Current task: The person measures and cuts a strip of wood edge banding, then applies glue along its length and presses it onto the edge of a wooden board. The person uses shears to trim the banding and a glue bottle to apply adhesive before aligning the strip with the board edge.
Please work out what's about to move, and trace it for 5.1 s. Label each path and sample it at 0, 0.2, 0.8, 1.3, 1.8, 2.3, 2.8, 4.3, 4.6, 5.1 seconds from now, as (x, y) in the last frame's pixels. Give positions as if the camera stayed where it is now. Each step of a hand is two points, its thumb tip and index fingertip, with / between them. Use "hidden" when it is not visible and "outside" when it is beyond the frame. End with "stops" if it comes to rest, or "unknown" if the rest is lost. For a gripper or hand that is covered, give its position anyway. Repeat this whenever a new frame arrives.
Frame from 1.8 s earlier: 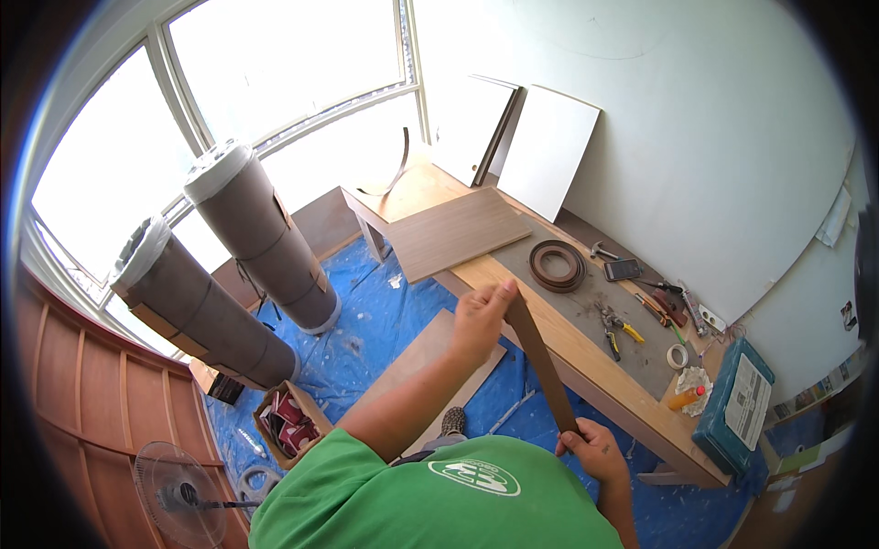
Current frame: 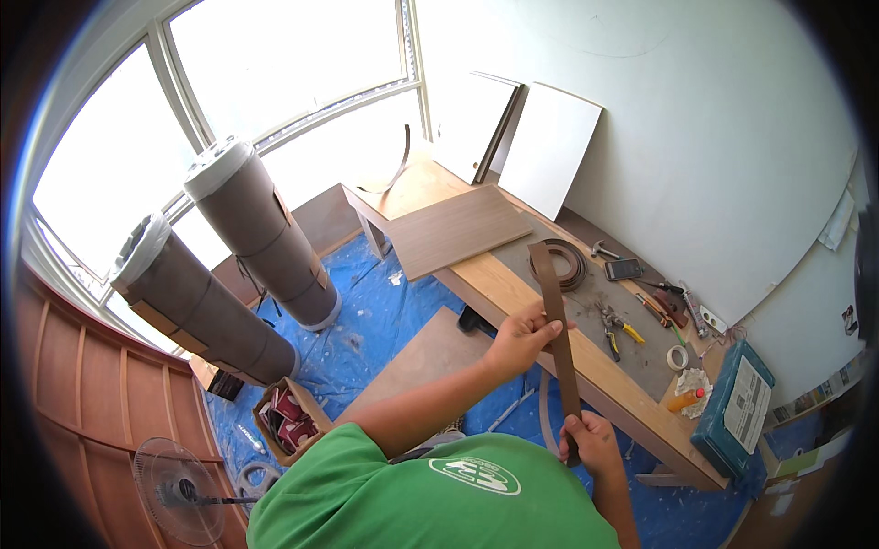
long brown wood edge banding strip: (566, 377) (558, 382) (556, 384) (561, 372) (592, 366) (550, 376) (557, 383) (569, 414) (570, 435) (573, 422)
left hand: (558, 326)/(565, 305) (547, 324)/(557, 295) (533, 324)/(554, 298) (525, 287)/(527, 257) (508, 281)/(508, 258) (476, 258)/(518, 276) (539, 293)/(552, 326) (582, 390)/(574, 394) (584, 394)/(581, 393) (590, 376)/(570, 384)
right hand: (569, 417)/(564, 434) (563, 416)/(560, 433) (564, 421)/(563, 437) (574, 423)/(570, 432) (599, 401)/(588, 402) (569, 428)/(571, 427) (551, 444)/(549, 436) (568, 417)/(552, 416) (578, 409)/(558, 410) (579, 407)/(565, 408)

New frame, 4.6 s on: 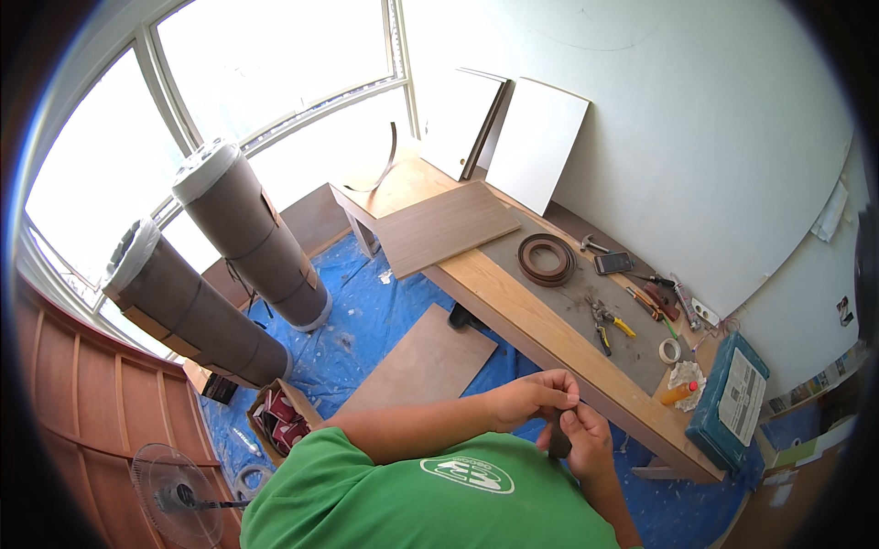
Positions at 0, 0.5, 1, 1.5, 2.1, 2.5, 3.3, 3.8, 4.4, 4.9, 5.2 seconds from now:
long brown wood edge banding strip: (559, 439) (562, 426) (567, 409) (575, 400) (571, 399) (576, 399) (573, 400) (570, 383) (568, 378) (570, 392) (570, 387)
left hand: (572, 398)/(569, 397) (577, 380)/(558, 387) (569, 390)/(572, 349) (563, 433)/(579, 356) (560, 452)/(581, 350) (568, 442)/(585, 358) (569, 442)/(586, 361) (571, 411)/(573, 339) (571, 399)/(570, 333) (569, 431)/(572, 347) (569, 421)/(569, 346)
right hand: (566, 414)/(546, 414) (568, 411)/(554, 411) (567, 414)/(554, 415) (578, 405)/(567, 395) (570, 423)/(569, 415) (580, 419)/(583, 396) (575, 421)/(575, 408) (564, 427)/(563, 422) stops

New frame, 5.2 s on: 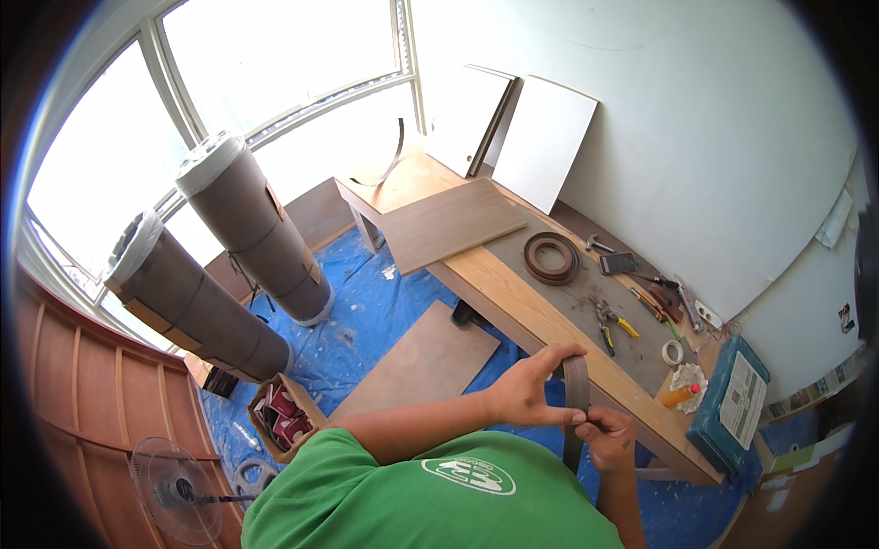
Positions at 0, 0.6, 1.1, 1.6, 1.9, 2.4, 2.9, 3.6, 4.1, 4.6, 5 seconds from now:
long brown wood edge banding strip: (577, 387) (579, 395) (570, 384) (586, 398) (572, 396) (559, 381) (567, 392) (561, 381) (554, 368) (560, 380) (561, 404)
left hand: (576, 421)/(577, 346) (577, 434)/(579, 363) (568, 412)/(570, 351) (570, 438)/(574, 358) (569, 454)/(575, 359) (567, 416)/(558, 348) (573, 431)/(562, 358) (568, 424)/(562, 351) (562, 404)/(549, 337) (570, 420)/(559, 361) (564, 434)/(569, 377)
right hand: (574, 428)/(573, 424) (572, 432)/(569, 428) (571, 438)/(567, 433) (583, 429)/(576, 425) (572, 427)/(571, 423) (565, 437)/(565, 433) (564, 430)/(565, 429) (568, 437)/(569, 434) (570, 447)/(568, 444) (568, 428)/(563, 426) (562, 446)/(563, 447)

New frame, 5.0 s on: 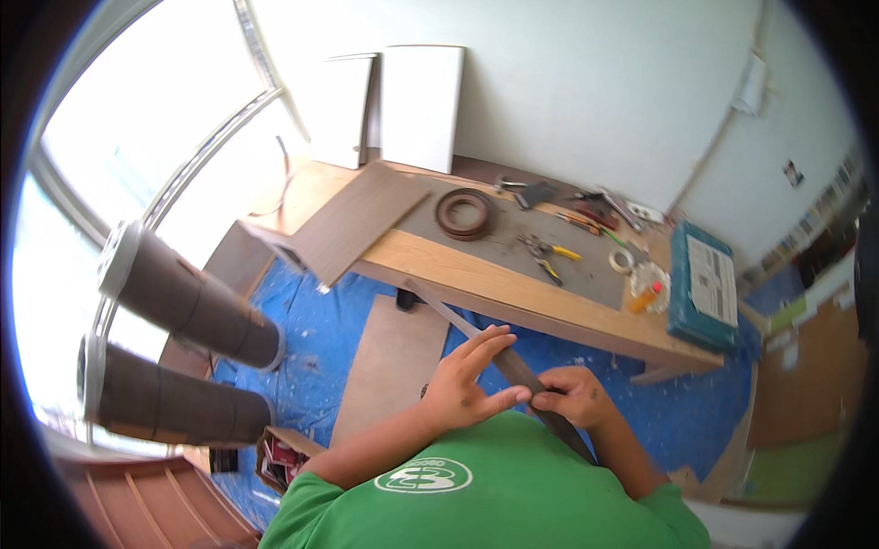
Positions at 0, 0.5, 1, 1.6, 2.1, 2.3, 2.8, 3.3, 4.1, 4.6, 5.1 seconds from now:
long brown wood edge banding strip: (511, 365) (506, 372) (492, 362) (455, 338) (483, 345) (466, 331) (473, 339) (489, 337) (499, 355) (512, 371) (509, 369)
left hand: (525, 394)/(507, 336) (527, 399)/(505, 339) (517, 391)/(490, 311) (490, 362)/(447, 295) (513, 393)/(466, 309) (500, 369)/(448, 298) (495, 364)/(475, 314) (497, 363)/(472, 301) (517, 394)/(497, 324) (523, 399)/(516, 336) (530, 400)/(499, 359)
right hand: (530, 405)/(534, 405) (531, 398)/(523, 403) (529, 412)/(529, 416) (535, 413)/(533, 412) (509, 401)/(511, 406) (510, 409)/(507, 405) (512, 414)/(507, 412) (505, 408)/(503, 405) (514, 381)/(514, 385) (522, 378)/(525, 391) (517, 372)/(519, 395)

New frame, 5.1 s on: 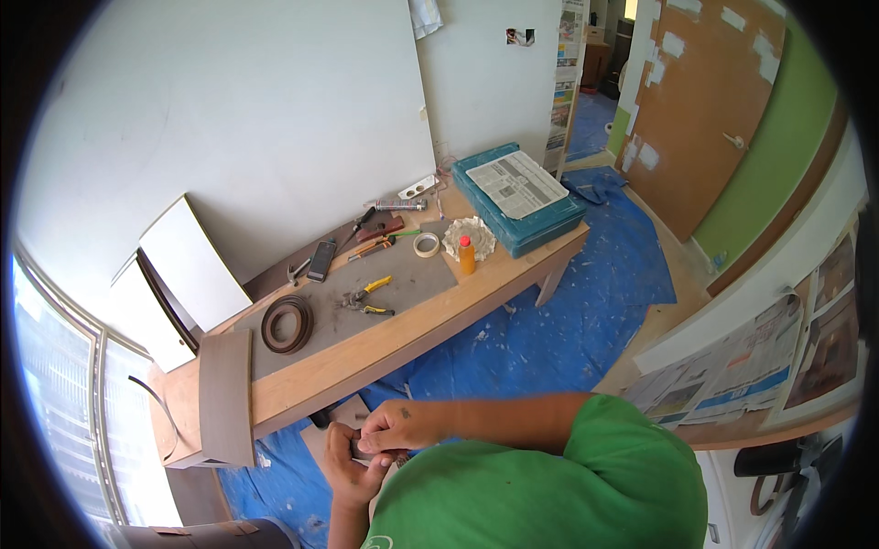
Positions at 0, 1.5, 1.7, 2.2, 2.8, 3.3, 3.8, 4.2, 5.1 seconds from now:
long brown wood edge banding strip: (360, 447) (387, 448) (388, 434) (382, 439) (374, 443) (371, 435) (382, 418) (391, 428) (363, 468)
left hand: (397, 456)/(357, 440) (410, 461)/(391, 438) (397, 441)/(392, 449) (402, 444)/(387, 456) (399, 451)/(372, 462) (398, 446)/(373, 446) (382, 469)/(362, 464) (387, 474)/(368, 471) (378, 470)/(358, 469)
right hand: (359, 450)/(386, 458) (389, 442)/(396, 451) (396, 412)/(404, 422) (385, 415)/(402, 425) (379, 409)/(398, 423) (378, 386)/(394, 407) (425, 301)/(429, 318) (466, 272)/(468, 295) (441, 346)/(441, 330)

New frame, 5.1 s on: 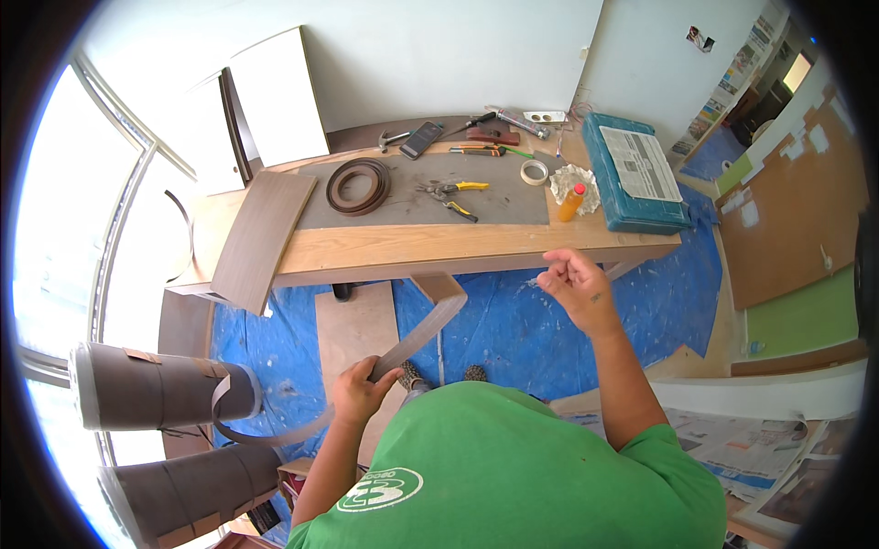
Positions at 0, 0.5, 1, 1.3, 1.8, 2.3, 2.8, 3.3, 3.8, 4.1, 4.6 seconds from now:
long brown wood edge banding strip: (385, 365) (385, 365) (383, 370) (387, 370) (344, 416) (347, 411) (352, 423) (395, 358) (406, 366) (404, 374) (410, 380)
left hand: (400, 373)/(378, 363) (400, 373)/(378, 369) (404, 374)/(382, 377) (407, 373)/(385, 377) (412, 376)/(393, 376) (418, 377)/(398, 374) (413, 371)/(395, 367) (411, 361)/(395, 371) (421, 371)/(406, 375) (420, 381)/(405, 380) (418, 386)/(410, 381)
right hand: (540, 278)/(545, 262) (521, 290)/(526, 300) (519, 304)/(528, 304) (521, 314)/(530, 321) (529, 359)/(539, 367) (542, 360)/(548, 366) (541, 359)/(546, 363) (530, 355)/(536, 360) (509, 353)/(517, 355) (508, 353)/(515, 354) (465, 347)/(469, 334)

